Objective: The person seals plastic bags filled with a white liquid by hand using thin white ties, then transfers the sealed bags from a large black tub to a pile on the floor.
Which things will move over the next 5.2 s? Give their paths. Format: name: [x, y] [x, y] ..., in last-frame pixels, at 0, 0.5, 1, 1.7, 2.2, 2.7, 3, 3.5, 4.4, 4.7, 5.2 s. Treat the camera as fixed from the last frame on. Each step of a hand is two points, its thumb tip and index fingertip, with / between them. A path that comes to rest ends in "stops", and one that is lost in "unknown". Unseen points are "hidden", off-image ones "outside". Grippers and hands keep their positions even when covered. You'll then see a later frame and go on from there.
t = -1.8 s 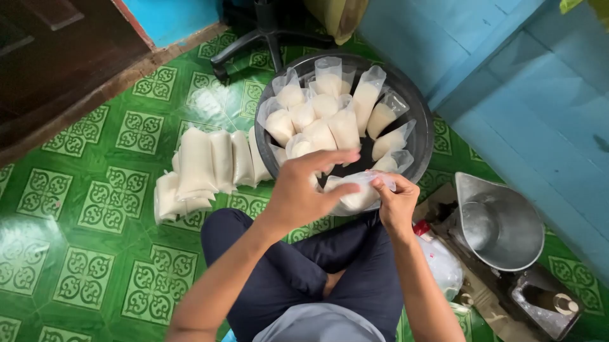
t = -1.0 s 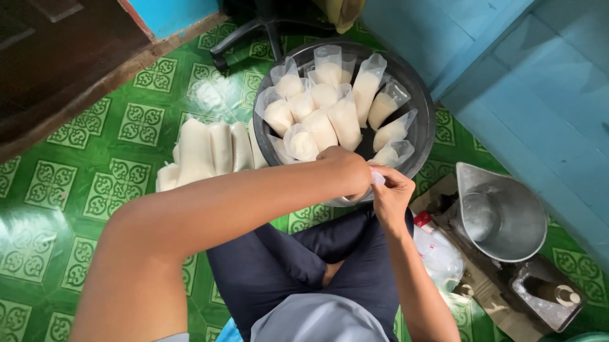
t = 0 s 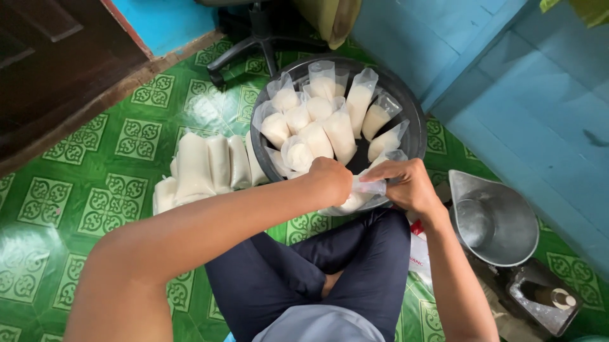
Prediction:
left hand: [344, 190]/[330, 194] [344, 186]/[335, 188] [345, 187]/[336, 187] [337, 187]/[331, 185] [349, 196]/[340, 189] [345, 191]/[341, 196] [344, 192]/[340, 196] [330, 195]/[339, 194] [351, 200]/[339, 200] [338, 194]/[336, 200] [345, 202]/[335, 201]
right hand: [366, 187]/[365, 180] [343, 234]/[345, 176] [343, 196]/[355, 175] [370, 200]/[352, 170] [355, 199]/[352, 175] [367, 194]/[370, 182] [369, 197]/[373, 187] [370, 212]/[355, 158] [363, 193]/[368, 184] [359, 194]/[370, 185] [355, 196]/[360, 190]

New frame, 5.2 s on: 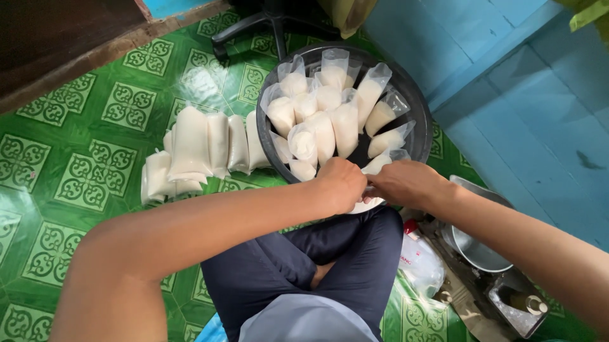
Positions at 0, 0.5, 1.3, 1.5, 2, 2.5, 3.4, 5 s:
clear plastic bag with white filling: [364, 203] [362, 204] [364, 205] [364, 206] [363, 201] [362, 203] [358, 209] [355, 235]
left hand: [355, 197]/[346, 194] [351, 190]/[337, 197] [362, 201]/[348, 198] [365, 201]/[347, 199] [355, 187]/[342, 194] [344, 182]/[337, 197] [338, 203]/[325, 212] [350, 227]/[345, 238]
right hand: [367, 192]/[372, 186] [369, 196]/[368, 187] [369, 199]/[366, 188] [368, 198]/[366, 189] [375, 198]/[375, 178] [389, 192]/[385, 193] [379, 213]/[402, 224] [378, 246]/[375, 249]

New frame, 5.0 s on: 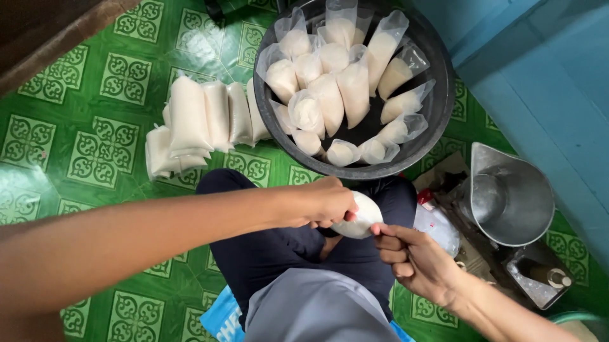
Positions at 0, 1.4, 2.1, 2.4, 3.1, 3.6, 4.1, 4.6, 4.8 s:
clear plastic bag with white filling: [358, 217] [396, 284] [362, 182] [367, 184] [352, 143] [460, 261] [338, 151] [340, 171] [344, 167]
left hand: [352, 210]/[346, 222] [350, 259]/[339, 260] [335, 156]/[321, 176] [336, 168]/[324, 184] [387, 111]/[371, 119] [421, 252]/[368, 243] [324, 157]/[290, 171] [331, 154]/[321, 166] [333, 151]/[326, 170]
right hand: [384, 227]/[381, 231] [396, 223]/[397, 232] [406, 156]/[418, 170] [388, 158]/[415, 174] [384, 151]/[389, 151] [398, 201]/[400, 213] [376, 160]/[377, 164] [367, 156]/[370, 169] [369, 154]/[375, 171]

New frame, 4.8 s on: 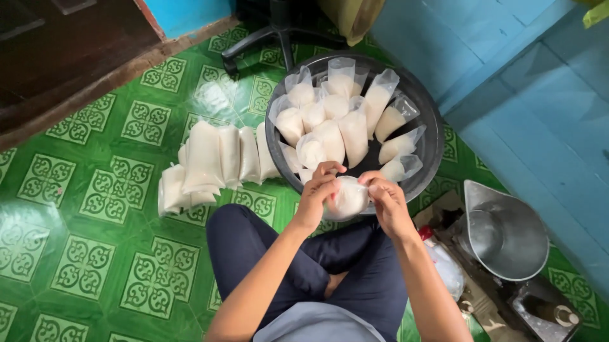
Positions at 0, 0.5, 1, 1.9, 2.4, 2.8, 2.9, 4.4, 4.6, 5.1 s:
left hand: [339, 184]/[332, 201] [343, 182]/[337, 202] [341, 187]/[344, 201] [345, 181]/[354, 182] [349, 177]/[340, 157] [354, 181]/[348, 182] [355, 180]/[349, 181] [352, 176]/[356, 170] [353, 179]/[355, 165] [348, 168]/[349, 174]
right hand: [370, 188]/[376, 203] [365, 185]/[365, 204] [363, 188]/[357, 199] [367, 181]/[365, 168] [359, 180]/[370, 174] [360, 179]/[360, 175] [361, 179]/[358, 175] [362, 184]/[362, 185] [360, 181]/[361, 184] [366, 173]/[359, 182]

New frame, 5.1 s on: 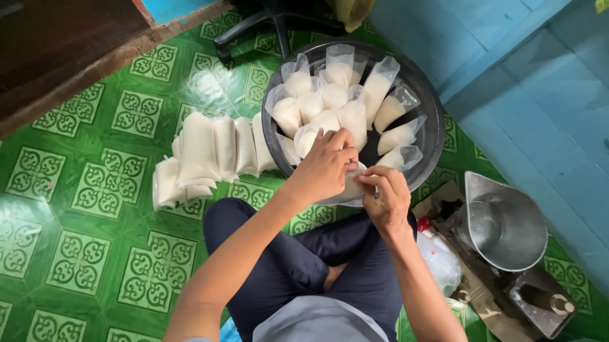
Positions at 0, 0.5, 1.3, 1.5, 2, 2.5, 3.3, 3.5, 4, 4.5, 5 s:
clear plastic bag with white filling: [347, 188] [346, 184] [336, 189] [340, 190] [342, 193] [346, 193] [349, 194] [349, 199] [348, 202] [349, 193] [347, 193]
left hand: [349, 163]/[349, 170] [350, 156]/[339, 162] [349, 178]/[347, 169] [350, 176]/[349, 173] [355, 172]/[351, 171] [347, 164]/[347, 172] [350, 172]/[357, 166] [351, 192]/[356, 183] [351, 172]/[353, 182] [349, 167]/[351, 176] [352, 169]/[347, 175]
right hand: [367, 168]/[360, 178] [364, 175]/[360, 186] [358, 179]/[361, 179] [369, 185]/[367, 183] [374, 181]/[367, 180] [358, 185]/[363, 188] [363, 190]/[367, 194] [363, 193]/[365, 190] [361, 194]/[364, 195] [367, 186]/[361, 192] [357, 193]/[361, 200]

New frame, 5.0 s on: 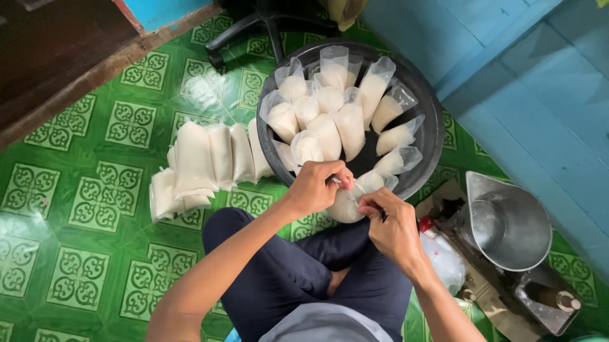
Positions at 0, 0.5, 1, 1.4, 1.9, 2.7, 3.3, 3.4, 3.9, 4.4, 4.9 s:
clear plastic bag with white filling: [346, 205] [349, 210] [354, 209] [358, 212] [354, 215] [356, 214] [352, 216] [350, 216] [349, 215] [353, 213] [357, 209]
left hand: [351, 180]/[345, 187] [346, 183]/[337, 190] [349, 195]/[342, 199] [346, 193]/[354, 201] [348, 197]/[349, 198] [362, 200]/[346, 204] [354, 192]/[352, 197] [350, 191]/[355, 194] [357, 192]/[354, 196] [364, 192]/[354, 174] [364, 188]/[354, 191]
right hand: [357, 204]/[361, 212] [368, 205]/[369, 212] [366, 194]/[372, 205] [373, 199]/[367, 195] [370, 203]/[364, 198] [370, 198]/[368, 202] [372, 206]/[371, 203] [371, 207]/[373, 207] [360, 203]/[364, 208] [369, 201]/[371, 197] [375, 196]/[370, 198]

